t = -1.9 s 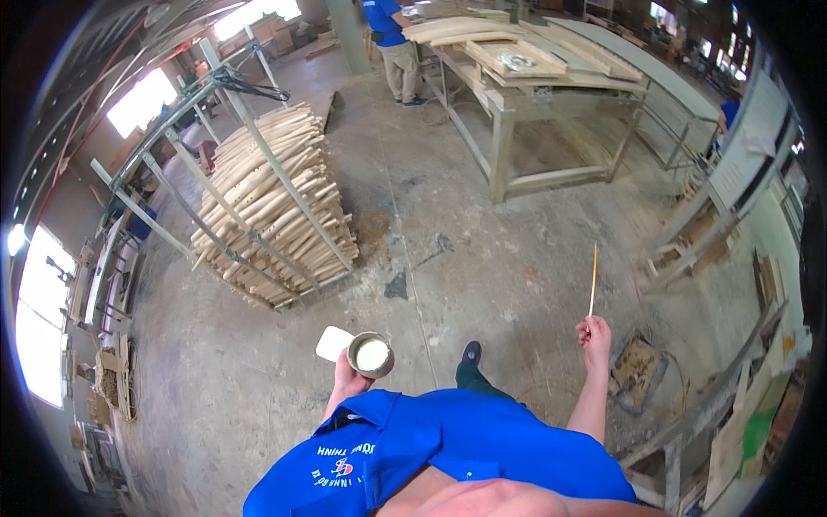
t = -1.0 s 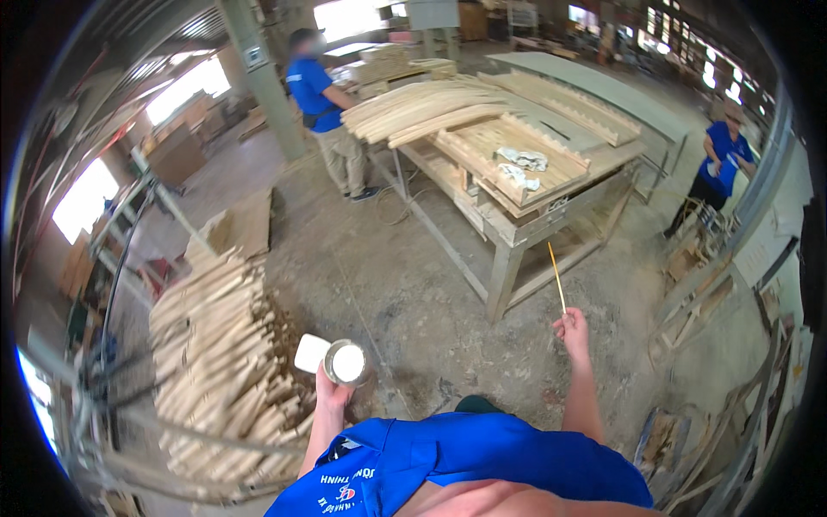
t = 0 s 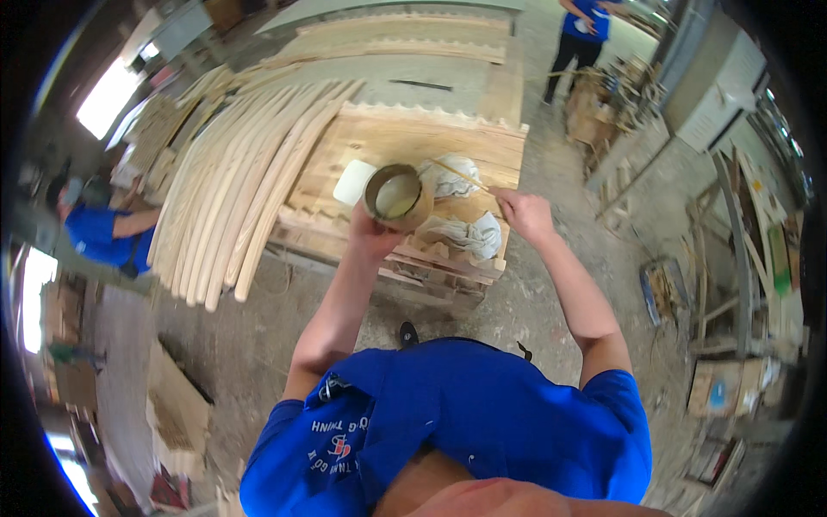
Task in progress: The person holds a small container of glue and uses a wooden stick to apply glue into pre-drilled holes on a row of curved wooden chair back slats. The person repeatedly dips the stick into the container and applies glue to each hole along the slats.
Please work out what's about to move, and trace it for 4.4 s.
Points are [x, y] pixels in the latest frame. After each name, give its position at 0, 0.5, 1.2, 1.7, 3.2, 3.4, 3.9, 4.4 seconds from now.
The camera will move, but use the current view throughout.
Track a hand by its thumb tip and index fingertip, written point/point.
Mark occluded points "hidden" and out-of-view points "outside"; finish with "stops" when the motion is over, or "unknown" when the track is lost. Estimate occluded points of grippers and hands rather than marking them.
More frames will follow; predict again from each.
small round glue can with white plastic flap: [398, 196] [421, 174] [414, 181] [415, 182] [180, 405] [163, 384] [143, 307] [147, 248]
thin wooden stick: [465, 177] [481, 199] [478, 191] [526, 213] [175, 207] [160, 199] [140, 182] hidden
left hand: [378, 183]/[395, 175] [401, 161]/[419, 155] [392, 171]/[409, 161] [396, 174]/[413, 165] [170, 411]/[172, 393] [152, 386]/[158, 371] [133, 302]/[144, 291] [143, 241]/[150, 238]
right hand: [503, 199]/[495, 190] [520, 236]/[513, 225] [511, 210]/[514, 211] [562, 249]/[559, 250] [179, 206]/[180, 200] [159, 197]/[164, 193] [136, 182]/[141, 178] [135, 243]/[132, 230]

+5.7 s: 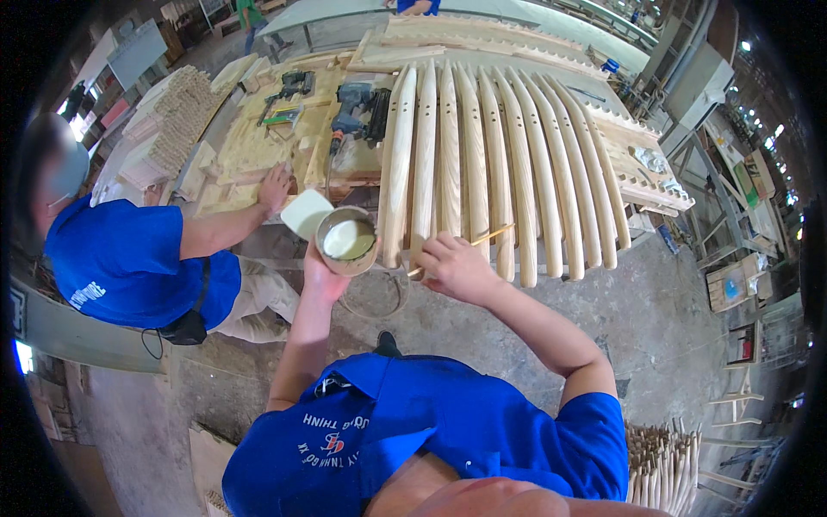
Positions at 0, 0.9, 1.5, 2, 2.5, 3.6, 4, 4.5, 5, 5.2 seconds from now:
small round glue can with white plastic flap: [348, 240] [408, 187] [401, 177] [409, 186] [406, 186] [409, 193] [395, 215] [368, 238] stops
thin wooden stick: [461, 249] [448, 136] [459, 140] [425, 153] [449, 156] [463, 193] [430, 224] [396, 243] [393, 245] [401, 245]
left hand: [318, 227]/[350, 213] [385, 147]/[417, 157] [373, 142]/[405, 149] [384, 148]/[416, 152] [375, 142]/[409, 146] [370, 147]/[410, 151] [363, 178]/[400, 180] [338, 213]/[360, 205] stops
right hand: [429, 279]/[427, 265] [438, 142]/[438, 137] [457, 143]/[461, 144] [414, 161]/[417, 160] [437, 165]/[437, 163] [446, 211]/[440, 197] [424, 227]/[426, 218] [394, 246]/[389, 235] [392, 253]/[390, 243] [395, 249]/[393, 240]

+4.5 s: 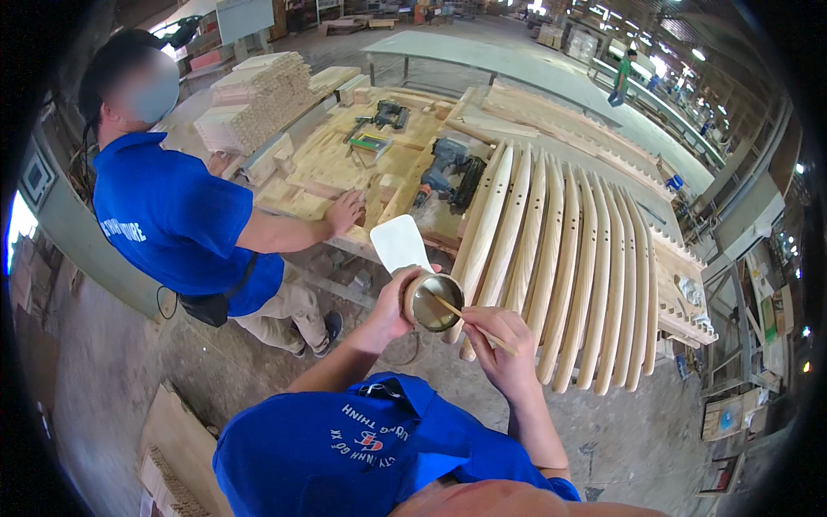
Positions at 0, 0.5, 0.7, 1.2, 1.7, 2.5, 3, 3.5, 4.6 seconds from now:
small round glue can with white plastic flap: [434, 302] [434, 303] [436, 304] [417, 303] [423, 300] [425, 307] [445, 305] [441, 295] [454, 238]
thin wooden stick: [474, 326] [471, 327] [479, 330] [454, 332] [459, 334] [467, 334] [494, 321] [496, 275] [503, 207]
left hand: [415, 269]/[436, 268] [415, 271]/[436, 271] [416, 272]/[437, 271] [397, 270]/[419, 267] [395, 272]/[414, 265] [393, 278]/[417, 270] [415, 273]/[438, 266] [420, 259]/[445, 259] [431, 209]/[443, 197]
right hand: [470, 328]/[471, 317] [466, 333]/[470, 324] [471, 332]/[474, 324] [457, 332]/[456, 324] [457, 331]/[458, 326] [460, 338]/[460, 333] [482, 322]/[486, 318] [487, 282]/[486, 274] [494, 214]/[488, 211]

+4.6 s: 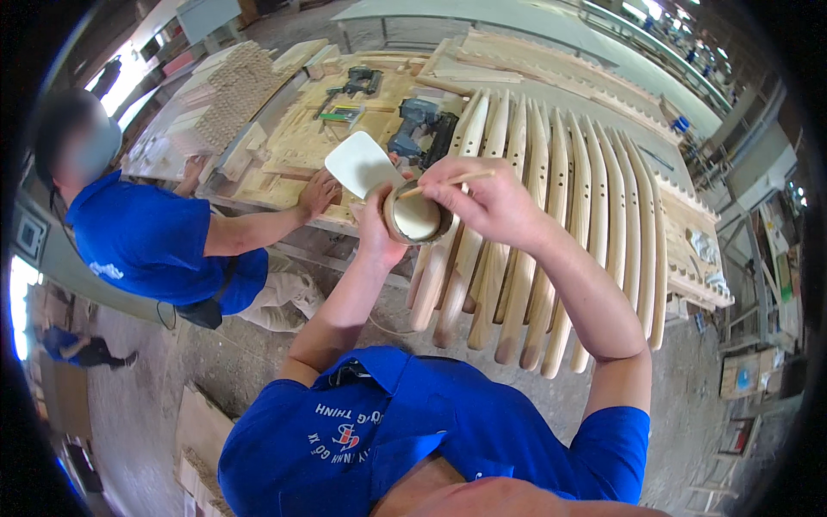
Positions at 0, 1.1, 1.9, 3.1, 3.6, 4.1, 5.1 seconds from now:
small round glue can with white plastic flap: [417, 213] [388, 226] [401, 186] [420, 209] [410, 204] [406, 204] [421, 193]
thin wooden stick: [447, 182] [402, 170] [455, 157] [468, 162] [462, 163] [459, 165] [450, 135]
left hand: [386, 186]/[401, 169] [361, 193]/[391, 192] [364, 168]/[388, 157] [390, 171]/[418, 168] [382, 172]/[408, 169] [381, 169]/[406, 168] [392, 165]/[421, 164]
right hand: [434, 193]/[430, 189] [398, 186]/[397, 178] [455, 161]/[463, 160] [461, 170]/[473, 175] [462, 174]/[471, 163] [457, 171]/[461, 166] [442, 146]/[444, 142]

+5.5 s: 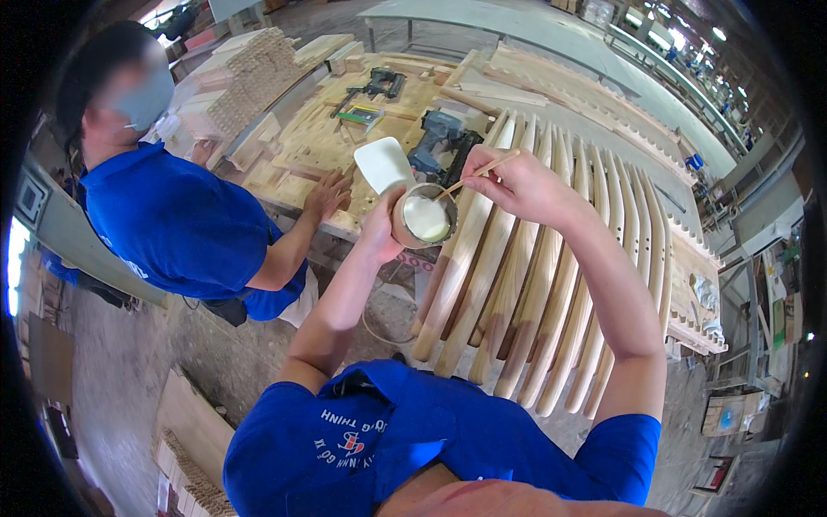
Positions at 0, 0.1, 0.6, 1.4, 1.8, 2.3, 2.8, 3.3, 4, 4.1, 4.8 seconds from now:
small round glue can with white plastic flap: [425, 216] [421, 214] [424, 210] [456, 217] [435, 207] [417, 226] [427, 216] [448, 201] [453, 187] [450, 183] [455, 178]
thin wooden stick: [476, 174] [478, 177] [480, 170] [510, 194] [471, 177] [444, 200] [471, 180] [496, 166] [501, 167] stops
left hand: [397, 188]/[420, 183] [391, 186]/[417, 181] [389, 181]/[412, 172] [428, 187]/[451, 182] [409, 180]/[429, 175] [385, 207]/[407, 200] [397, 190]/[417, 183] [420, 174]/[437, 170] [423, 162]/[442, 157] [419, 160]/[440, 155] [425, 152]/[444, 147]
right hand: [470, 183]/[475, 182] [473, 186]/[478, 185] [466, 176]/[473, 177] [504, 196]/[507, 195] [478, 177]/[482, 180] [439, 206]/[441, 198] [457, 189]/[463, 184] [485, 166]/[488, 167] [502, 156]/[499, 163] [511, 156]/[506, 160] [499, 156]/[498, 160]

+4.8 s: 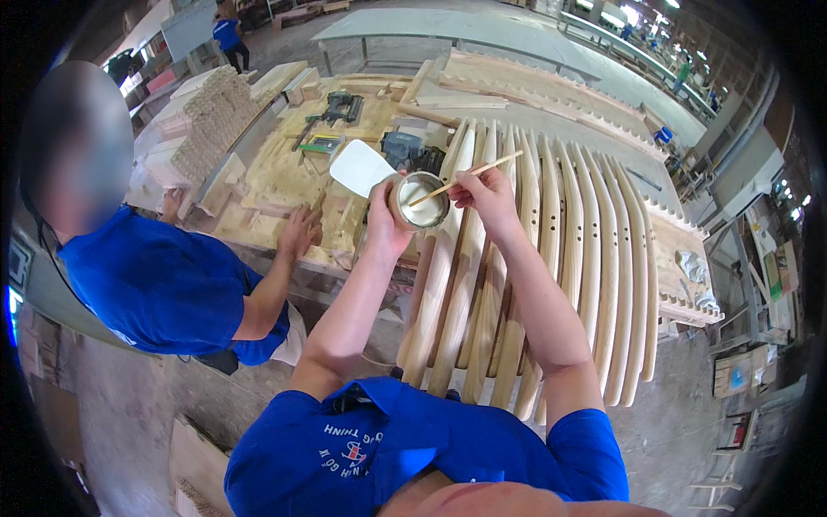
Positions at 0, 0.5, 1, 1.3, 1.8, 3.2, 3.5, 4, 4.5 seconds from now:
small round glue can with white plastic flap: [420, 202] [416, 199] [414, 196] [420, 192] [426, 194] [431, 187] stops
thin wooden stick: [465, 178] [469, 177] [472, 184] [479, 182] [475, 174] [494, 166] [486, 180] [489, 177] [496, 179]
left hand: [385, 180]/[405, 171] [383, 177]/[400, 168] [384, 179]/[409, 170] [392, 177]/[418, 169] [395, 173]/[412, 166] [401, 165]/[416, 158] [399, 168]/[417, 160] [402, 173]/[427, 163] [404, 172]/[429, 163]
right hand: [461, 173]/[460, 177] [463, 176]/[464, 177] [480, 176]/[477, 178] [486, 175]/[483, 184] [469, 177]/[471, 180] [488, 161]/[488, 166] [487, 171]/[483, 178] [494, 170]/[489, 175] [496, 174]/[493, 173]

